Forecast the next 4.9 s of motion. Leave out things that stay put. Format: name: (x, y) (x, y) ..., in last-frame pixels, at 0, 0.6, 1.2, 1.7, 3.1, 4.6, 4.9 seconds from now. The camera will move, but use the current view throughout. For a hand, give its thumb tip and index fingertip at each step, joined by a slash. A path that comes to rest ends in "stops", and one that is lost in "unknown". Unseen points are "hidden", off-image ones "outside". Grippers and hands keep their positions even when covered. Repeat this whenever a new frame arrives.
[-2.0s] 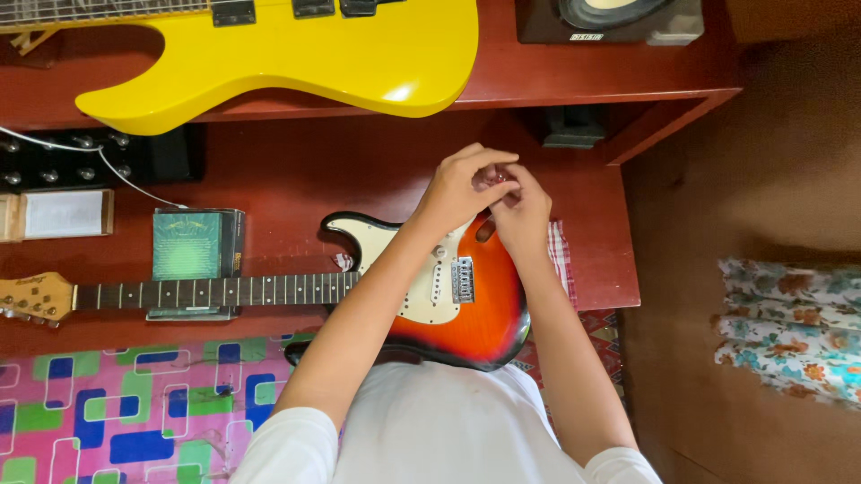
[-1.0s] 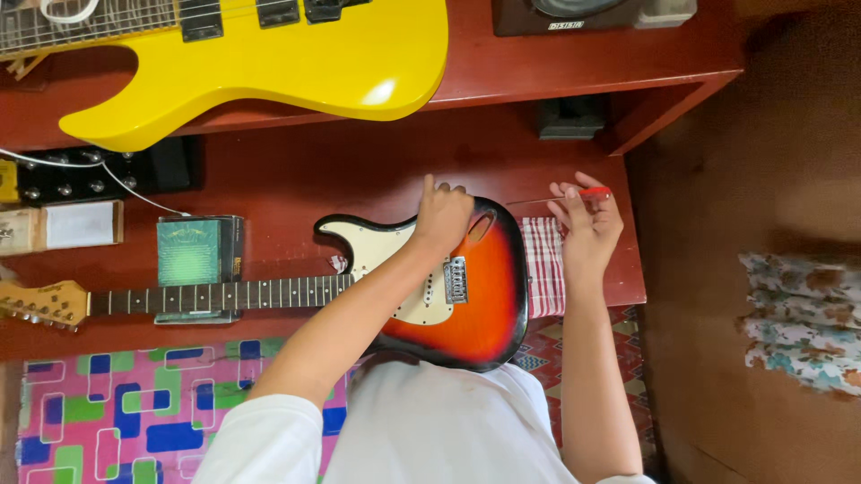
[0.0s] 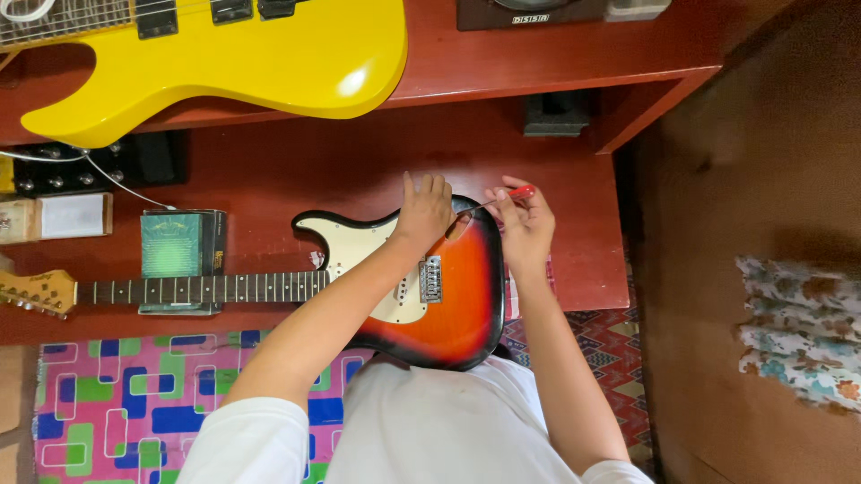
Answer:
red-handled screwdriver: (509, 196) (485, 188) (317, 253) (112, 289) outside (361, 231) (415, 184)
left hand: (450, 209)/(441, 193) (442, 208)/(434, 210) (291, 244)/(289, 252) (93, 282)/(107, 282) outside (341, 237)/(348, 234) (402, 211)/(407, 212)
right hand: (502, 192)/(506, 177) (484, 194)/(473, 188) (298, 254)/(292, 248) (103, 292)/(91, 288) outside (359, 223)/(361, 228) (405, 176)/(419, 189)

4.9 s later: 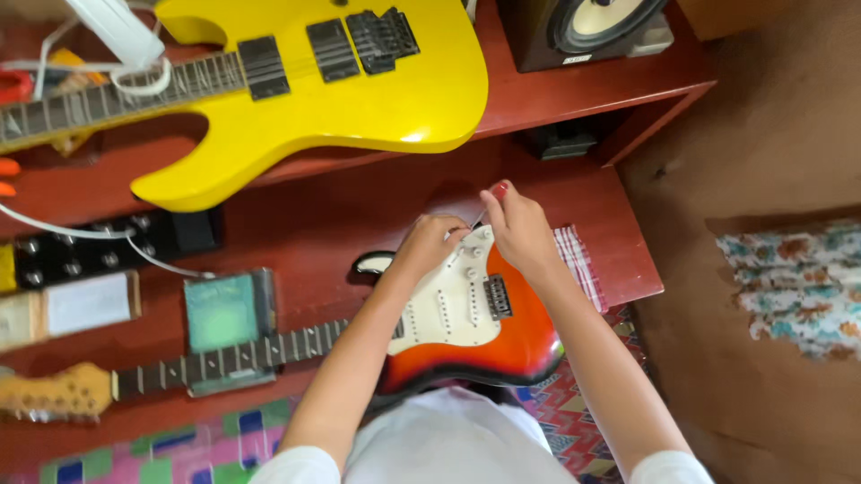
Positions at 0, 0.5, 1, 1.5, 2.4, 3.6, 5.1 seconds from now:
red-handled screwdriver: (491, 200) (481, 189) (476, 194) (474, 206) (472, 212) (480, 209) (472, 216)
left hand: (466, 231)/(471, 231) (463, 233)/(467, 231) (462, 237)/(465, 235) (460, 240)/(462, 236) (479, 212)/(479, 203) (484, 212)/(491, 199) (390, 170)/(426, 214)
right hand: (485, 194)/(492, 205) (475, 184)/(483, 198) (471, 191)/(481, 201) (471, 204)/(480, 211) (474, 225)/(480, 201) stops

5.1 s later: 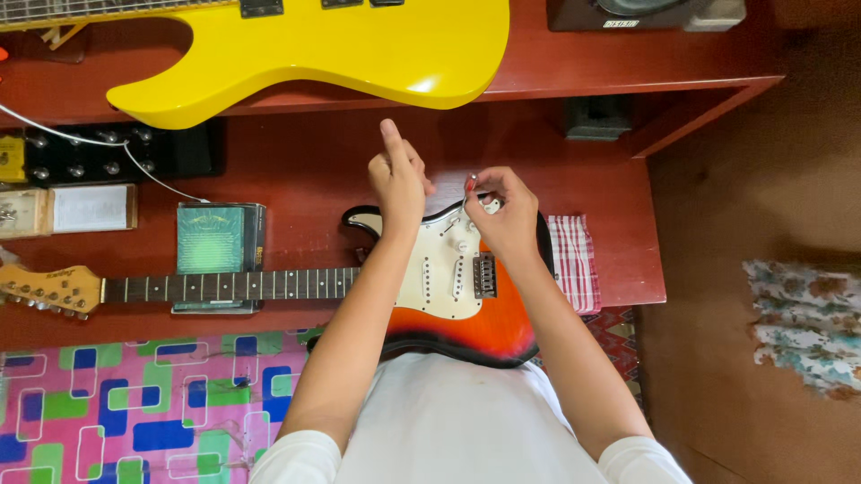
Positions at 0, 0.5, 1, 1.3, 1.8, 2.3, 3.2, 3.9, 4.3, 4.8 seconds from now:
left hand: (384, 125)/(418, 178) (485, 182)/(489, 166) (489, 186)/(480, 163) (481, 183)/(484, 163) (488, 182)/(486, 155) (477, 183)/(486, 165) (485, 183)/(476, 166) (483, 178)/(475, 167) (486, 183)/(472, 169) (483, 185)/(490, 169)

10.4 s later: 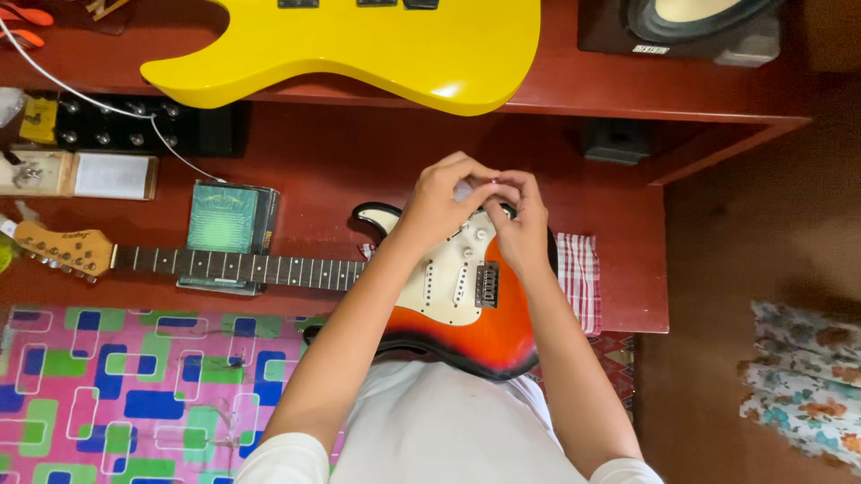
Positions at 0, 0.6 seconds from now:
right hand: (486, 202)/(499, 176) (485, 201)/(484, 187)

